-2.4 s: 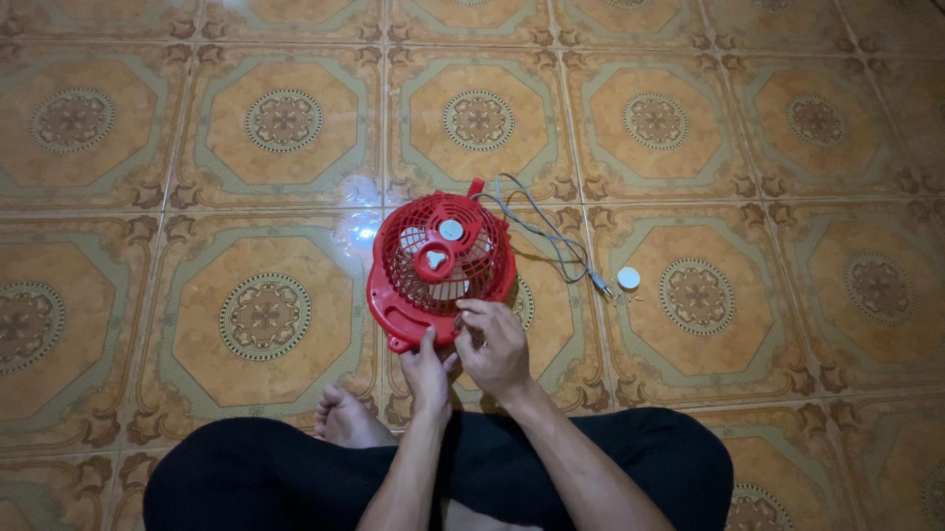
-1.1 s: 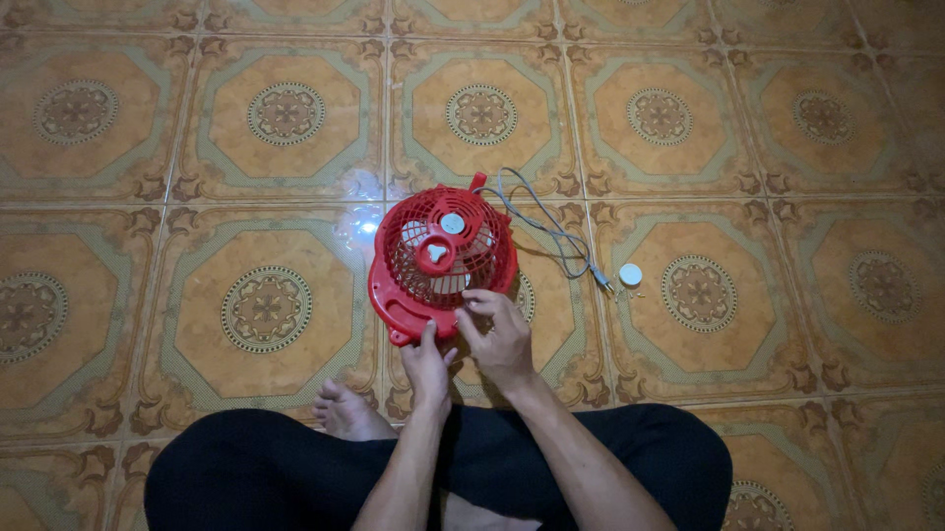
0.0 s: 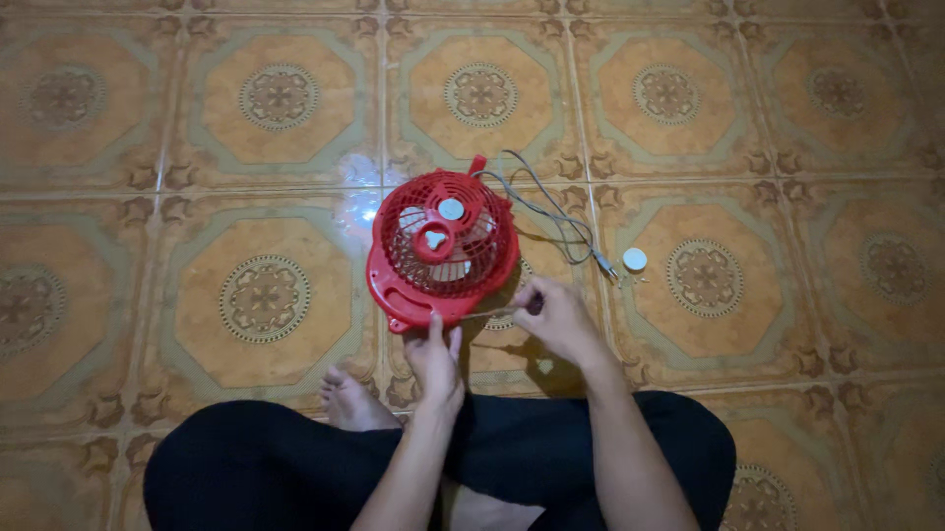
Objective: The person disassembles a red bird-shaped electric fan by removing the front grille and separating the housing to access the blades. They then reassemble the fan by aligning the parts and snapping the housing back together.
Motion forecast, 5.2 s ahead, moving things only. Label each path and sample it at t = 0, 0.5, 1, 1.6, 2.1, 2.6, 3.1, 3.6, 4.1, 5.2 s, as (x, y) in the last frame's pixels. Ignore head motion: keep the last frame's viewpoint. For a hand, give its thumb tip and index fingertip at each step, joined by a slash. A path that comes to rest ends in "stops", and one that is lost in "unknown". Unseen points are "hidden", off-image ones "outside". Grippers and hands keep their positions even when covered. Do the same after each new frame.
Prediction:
red fan body with rear cage and white blades: (442, 246) (445, 248) (445, 248) (441, 248) (435, 243) (417, 228) (445, 213) (471, 201) (510, 200) (579, 226)
red bird-face front cover with white grille: hidden hidden hidden hidden hidden hidden (392, 214) (425, 202) (472, 199) (542, 211)
small screwdriver: (505, 310) (564, 308) (584, 297) (592, 310) stops
left hand: (433, 318)/(422, 309) (560, 302)/(564, 296) (568, 310)/(574, 300) (403, 321)/(390, 319) (385, 299)/(390, 309) (388, 296)/(386, 308) (419, 282)/(405, 289) (451, 282)/(432, 282) (497, 286)/(452, 263) (554, 307)/(549, 264)
right hand: (516, 313)/(521, 303) (571, 310)/(571, 295) (586, 305)/(586, 301) (464, 322)/(462, 312) (450, 319)/(452, 308) (444, 313)/(445, 300) (451, 302)/(453, 293) (469, 294)/(465, 290) (496, 292)/(486, 290) (525, 294)/(499, 273)

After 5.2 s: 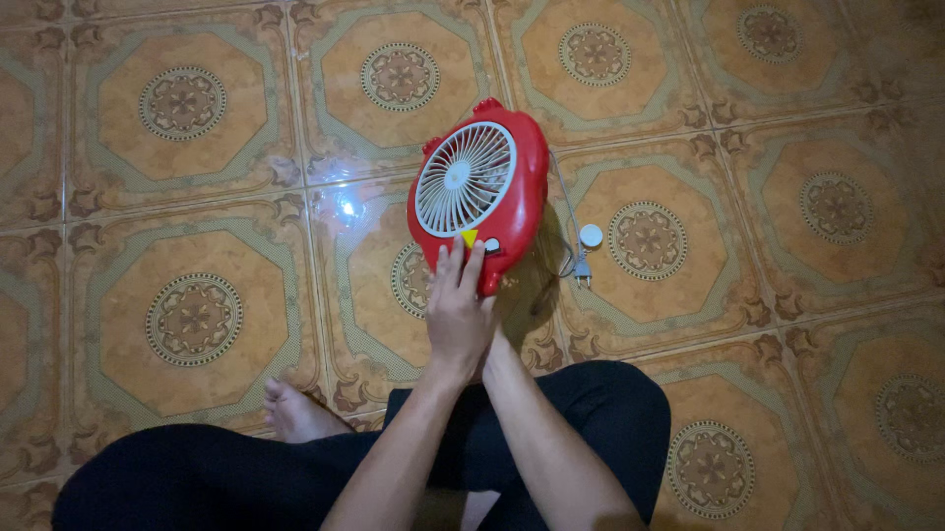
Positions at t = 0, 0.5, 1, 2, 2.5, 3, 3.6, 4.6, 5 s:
red fan body with rear cage and white blades: (511, 199) (510, 192) (483, 187) (367, 210) (372, 226) stops
red bird-face front cover with white grille: (472, 187) (463, 182) (443, 178) (299, 228) hidden hidden hidden hidden hidden
left hand: (492, 287)/(478, 244) (484, 271)/(452, 244) (450, 259)/(428, 241) (344, 296)/(345, 306) (347, 313)/(357, 311) (358, 319)/(348, 317) (565, 260)/(559, 242) (560, 269)/(540, 267) (428, 266)/(417, 278)
right hand: (469, 275)/(442, 256) (479, 268)/(470, 259) (480, 259)/(476, 244) (397, 282)/(386, 264) (397, 289)/(390, 278) (417, 278)/(422, 267) (576, 239)/(584, 227) (577, 243)/(581, 241) (484, 269)/(485, 256)

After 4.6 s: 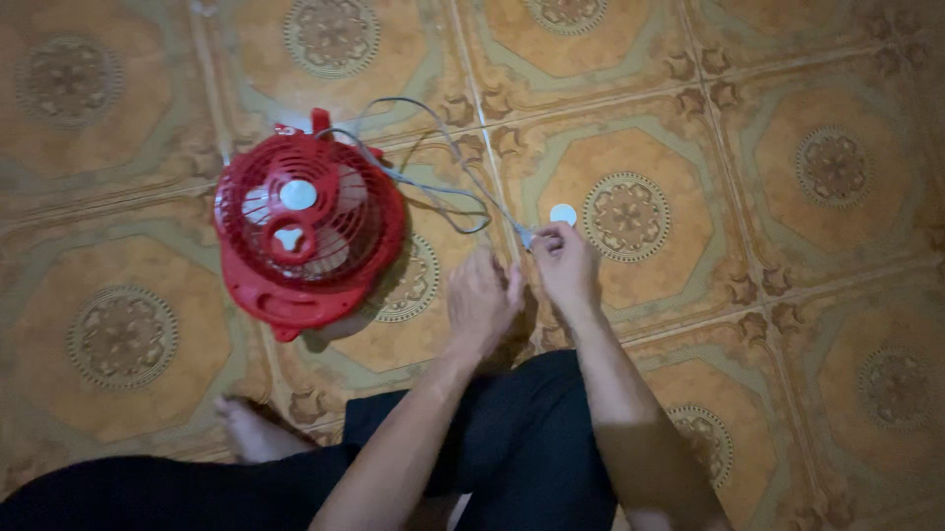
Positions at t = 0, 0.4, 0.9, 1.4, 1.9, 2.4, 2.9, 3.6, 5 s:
red fan body with rear cage and white blades: (309, 226) (309, 226) (330, 222) (314, 238) (313, 256) (331, 271) (347, 280) (359, 276) (326, 270)
gray power cord with plug: (442, 177) (442, 177) (434, 181) (419, 188) (420, 201) (426, 205) (440, 220) (449, 205) (437, 223)
left hand: (517, 268)/(496, 267) (371, 277)/(360, 291) (285, 294)/(256, 293) (239, 302)/(218, 300) (234, 313)/(216, 311) (234, 303)/(219, 294) (247, 292)/(235, 279) (236, 306)/(237, 302) (217, 285)/(210, 260)
right hand: (535, 238)/(539, 235) (439, 270)/(441, 255) (448, 233)/(492, 188) (451, 211)/(448, 199) (431, 212)/(421, 181) (441, 223)/(441, 216) (442, 260)/(436, 252) (421, 228)/(432, 214) (364, 248)/(363, 223)

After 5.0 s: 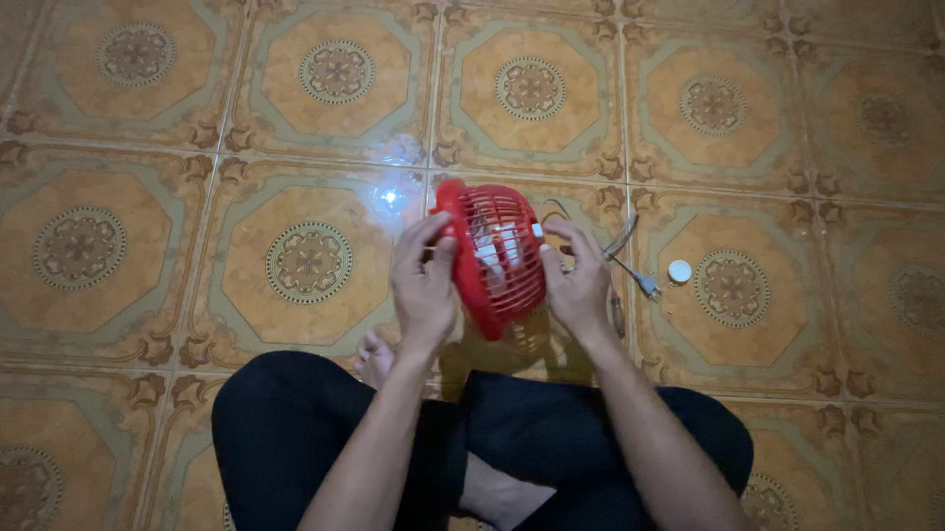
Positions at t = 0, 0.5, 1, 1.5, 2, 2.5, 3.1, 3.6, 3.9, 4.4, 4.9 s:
red fan body with rear cage and white blades: (499, 257) (514, 252) (524, 263) (517, 259) (525, 254) (522, 254) (524, 252) (521, 253) (533, 255) (551, 252) (538, 256)
red bird-face front cover with white grille: (458, 258) (480, 256) (472, 261) (448, 255) (416, 253) (394, 265) (394, 267) (391, 266) (388, 268) (384, 265) (375, 262)
left hand: (452, 239)/(446, 218) (506, 252)/(492, 221) (483, 248)/(476, 221) (432, 239)/(425, 213) (352, 232)/(347, 219) (322, 257)/(286, 245) (349, 274)/(297, 267) (392, 258)/(364, 238) (472, 278)/(458, 260) (470, 277)/(454, 264) (451, 277)/(445, 276)
right hand: (548, 246)/(550, 226) (513, 259)/(505, 259) (525, 264)/(523, 270) (537, 256)/(538, 266) (559, 251)/(559, 263) (574, 247)/(573, 257) (580, 245)/(577, 255) (561, 257)/(570, 251) (572, 264)/(580, 240) (629, 272)/(620, 242) (626, 265)/(620, 255)

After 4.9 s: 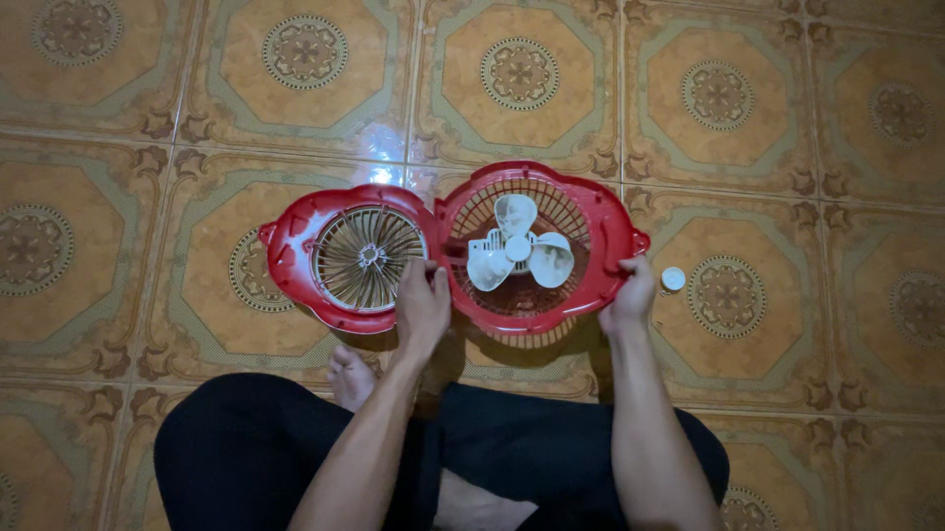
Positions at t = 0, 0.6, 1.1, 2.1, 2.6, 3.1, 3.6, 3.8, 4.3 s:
red fan body with rear cage and white blades: (533, 248) (509, 263) (505, 259) (486, 264) (488, 266) (487, 266) (484, 265) (488, 269) (494, 258)
left hand: (440, 269)/(433, 269) (431, 286)/(421, 299) (473, 324)/(464, 338) (441, 291)/(406, 265) (460, 293)/(420, 259) (479, 299)/(464, 284) (469, 293)/(458, 272) (434, 277)/(414, 261) (355, 278)/(315, 296)
right hand: (627, 259)/(620, 248) (598, 255)/(590, 258) (569, 251)/(597, 227) (544, 255)/(549, 248) (503, 298)/(509, 294) (504, 290)/(506, 278) (499, 292)/(504, 263) (500, 288)/(507, 263) (422, 311)/(419, 289)

